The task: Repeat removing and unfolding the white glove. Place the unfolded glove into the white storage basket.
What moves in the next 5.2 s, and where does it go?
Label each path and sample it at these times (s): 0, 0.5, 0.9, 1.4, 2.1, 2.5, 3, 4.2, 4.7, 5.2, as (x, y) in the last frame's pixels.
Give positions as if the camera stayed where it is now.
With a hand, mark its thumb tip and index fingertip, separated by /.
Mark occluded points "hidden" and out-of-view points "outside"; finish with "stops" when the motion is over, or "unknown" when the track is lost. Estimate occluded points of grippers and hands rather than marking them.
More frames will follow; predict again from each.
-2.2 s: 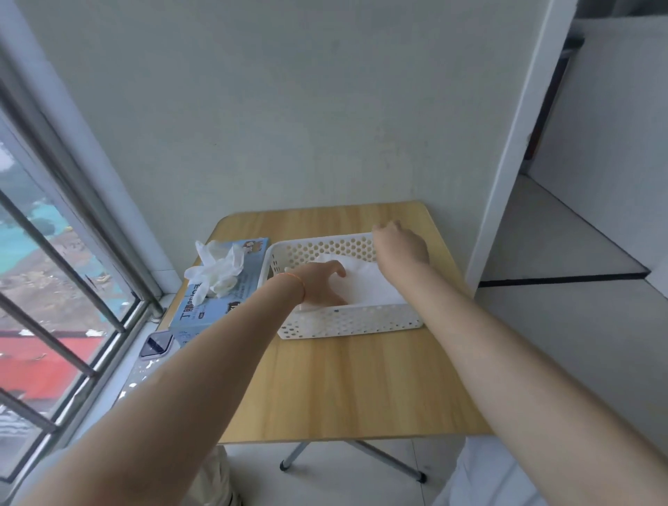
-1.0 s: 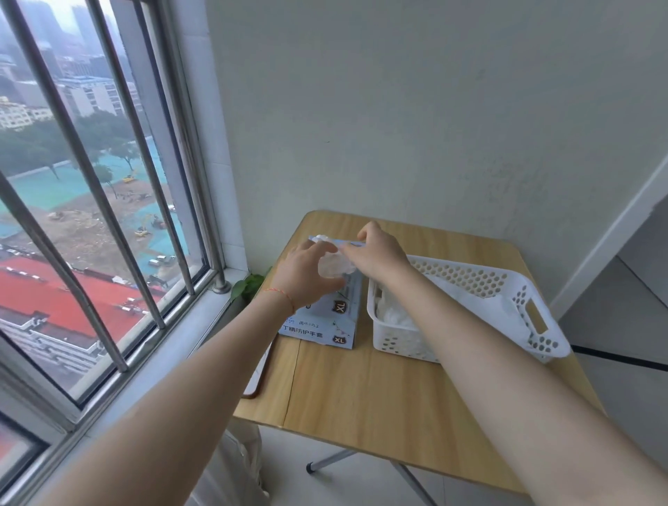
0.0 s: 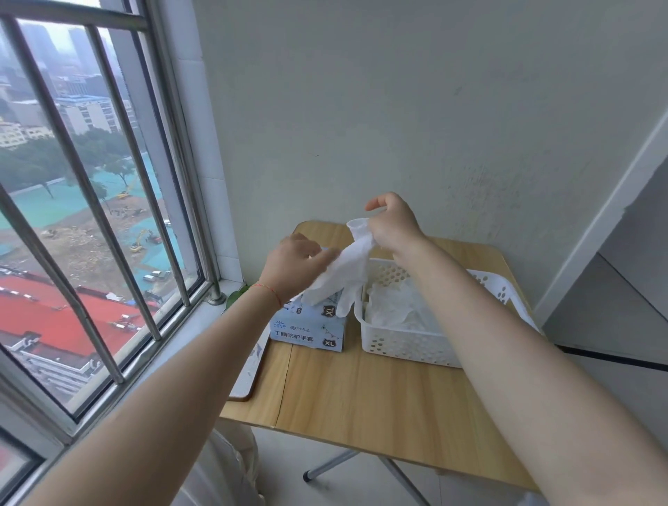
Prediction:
white disposable glove: (342, 269) (386, 280) (343, 288) (329, 270) (441, 298) (479, 318) (400, 309) stops
white disposable glove: hidden (321, 269) (321, 269) (321, 269) (321, 269) (321, 269) (321, 269) (320, 249) (320, 258) (327, 258)
left hand: (338, 248)/(323, 271) (362, 221)/(365, 228) (348, 220)/(346, 241) (308, 263)/(322, 270) (406, 268)/(400, 276) (452, 303)/(445, 282) (416, 277)/(416, 267) (321, 282)/(300, 251) (336, 303)/(310, 243) (341, 263)/(330, 241)
right hand: (376, 223)/(367, 207) (374, 194)/(360, 199) (342, 230)/(357, 236) (359, 209)/(369, 213) (475, 271)/(477, 273) (490, 292)/(483, 267) (442, 269)/(448, 267) (339, 219)/(338, 221) (338, 220)/(338, 226) (335, 208)/(337, 213)

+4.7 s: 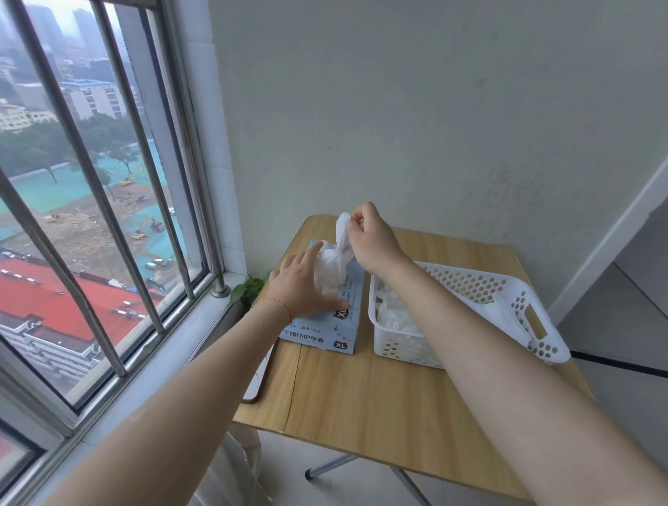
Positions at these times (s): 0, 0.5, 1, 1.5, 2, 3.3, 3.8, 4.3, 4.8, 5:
white disposable glove: (334, 256) (343, 257) (340, 225) (362, 286) (350, 287) (458, 316) (473, 321) (466, 311) stops
left hand: (349, 303)/(322, 240) (357, 262)/(344, 238) (330, 196)/(325, 200) (350, 239)/(360, 225) (361, 262)/(358, 269) (440, 272)/(432, 257) (467, 319)/(454, 285) (350, 273)/(331, 240) (348, 307)/(317, 239) (349, 306)/(319, 239)
right hand: (354, 217)/(353, 222) (353, 203)/(354, 209) (366, 228)/(364, 232) (363, 217)/(360, 221) (381, 211)/(384, 213) (516, 296)/(520, 272) (504, 303)/(502, 280) (367, 257)/(362, 267) (342, 246)/(342, 253) (350, 237)/(348, 244)

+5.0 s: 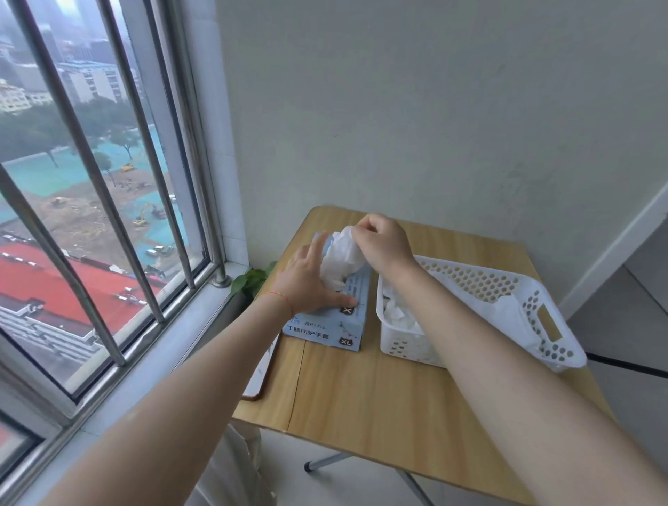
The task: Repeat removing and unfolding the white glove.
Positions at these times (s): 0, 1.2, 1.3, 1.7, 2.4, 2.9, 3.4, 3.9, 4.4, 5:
white disposable glove: (340, 257) (339, 254) (340, 254) (341, 254) (338, 250) (333, 278) (362, 256) (386, 245) (376, 266) (392, 316)
left hand: (356, 302)/(326, 231) (320, 269)/(317, 269) (325, 257)/(323, 260) (346, 273)/(332, 257) (329, 278)/(309, 238) (338, 250)/(335, 255) (324, 245)/(329, 235) (341, 276)/(339, 273) (368, 232)/(370, 233) (375, 278)/(380, 276)
right hand: (359, 231)/(357, 237) (361, 231)/(351, 229) (365, 231)/(352, 219) (366, 259)/(365, 265) (363, 232)/(356, 234) (345, 268)/(355, 252) (409, 202)/(401, 200) (402, 204)/(394, 205) (377, 220)/(385, 232) (370, 253)/(390, 251)

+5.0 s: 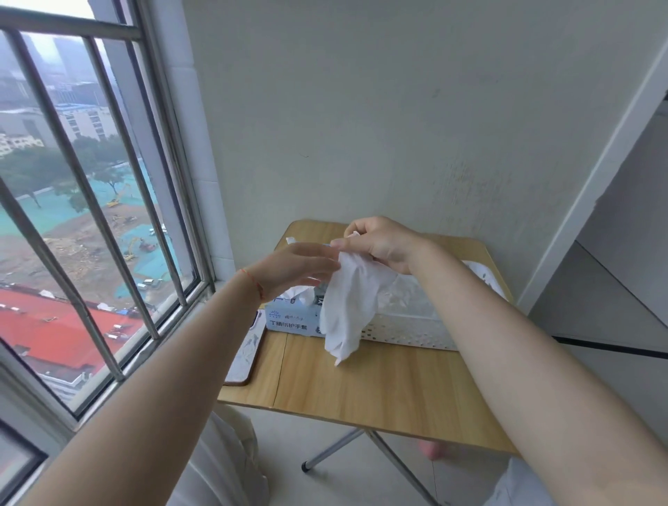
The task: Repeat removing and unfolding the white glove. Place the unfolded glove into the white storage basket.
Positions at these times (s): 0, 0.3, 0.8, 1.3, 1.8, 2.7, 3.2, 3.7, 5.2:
white disposable glove: (352, 297) (323, 286) (325, 291) (311, 267) (385, 265) (471, 296) (469, 295) (388, 288) (388, 288)
white disposable glove: hidden hidden hidden hidden hidden (326, 264) (326, 264) (326, 264) (307, 264)
left hand: (335, 267)/(342, 267) (315, 257)/(316, 258) (327, 267)/(330, 273) (298, 264)/(306, 271) (350, 242)/(348, 254) (426, 313)/(432, 299) (416, 311)/(396, 313) (422, 278)/(408, 275) (323, 297)/(303, 245)
right hand: (330, 247)/(347, 245) (350, 246)/(350, 243) (323, 239)/(338, 249) (356, 212)/(362, 216) (425, 243)/(423, 244) (473, 284)/(474, 255) (474, 285)/(473, 257) (472, 286)/(467, 266) (329, 259)/(329, 267)

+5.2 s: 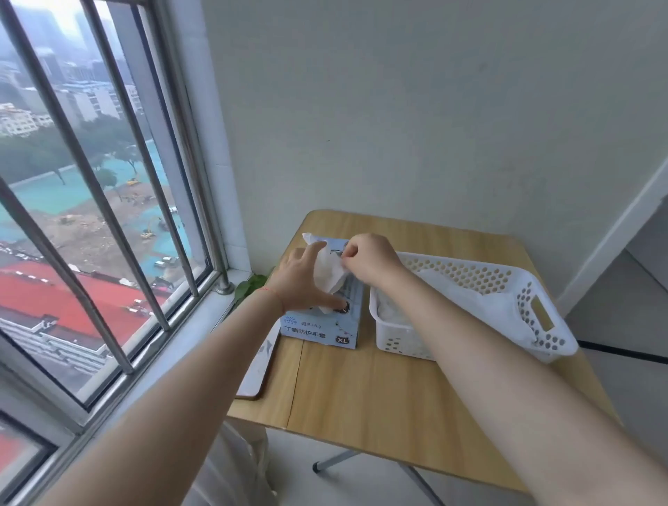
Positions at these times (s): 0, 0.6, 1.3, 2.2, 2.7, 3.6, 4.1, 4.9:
white disposable glove: (329, 268) (339, 251) (351, 245) (345, 263) (371, 289) (384, 297) (394, 280) (491, 314)
left hand: (344, 303)/(323, 242) (331, 257)/(324, 246) (349, 266)/(332, 235) (349, 230)/(350, 234) (351, 231)/(342, 268) (363, 285)/(353, 287) (370, 238)/(370, 246) (462, 332)/(458, 294)
right hand: (352, 260)/(352, 269) (365, 219)/(367, 228) (373, 222)/(375, 229) (352, 238)/(358, 238) (383, 232)/(388, 231) (397, 213)/(402, 221) (438, 264)/(423, 253) (512, 308)/(504, 271)

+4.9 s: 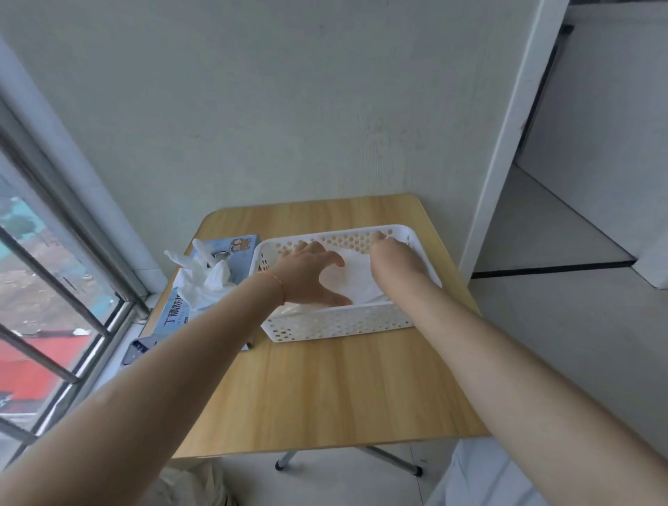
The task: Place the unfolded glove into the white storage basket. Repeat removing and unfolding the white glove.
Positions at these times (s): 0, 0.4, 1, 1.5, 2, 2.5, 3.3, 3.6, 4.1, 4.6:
white disposable glove: (353, 280) (343, 281) (328, 273) stops
white disposable glove: (204, 278) (204, 278) (204, 278) (190, 281) (190, 279) (179, 279) (172, 275) (177, 277) (187, 222) (170, 270)
left hand: (347, 302)/(344, 265) (328, 285)/(323, 251) (322, 288)/(316, 266) (214, 285)/(202, 268) (188, 267)/(189, 270) (176, 274)/(183, 277) (174, 222)/(175, 232) (180, 227)/(189, 239) (185, 250)/(177, 223) (155, 217)/(165, 215)
right hand: (394, 265)/(384, 231) (393, 264)/(384, 236) (332, 256)/(355, 237) (212, 289)/(232, 277) (207, 251)/(219, 252) (189, 288)/(213, 283) (188, 260)/(210, 223) (201, 239)/(209, 240) (198, 176)/(221, 192) (202, 270)/(215, 271)

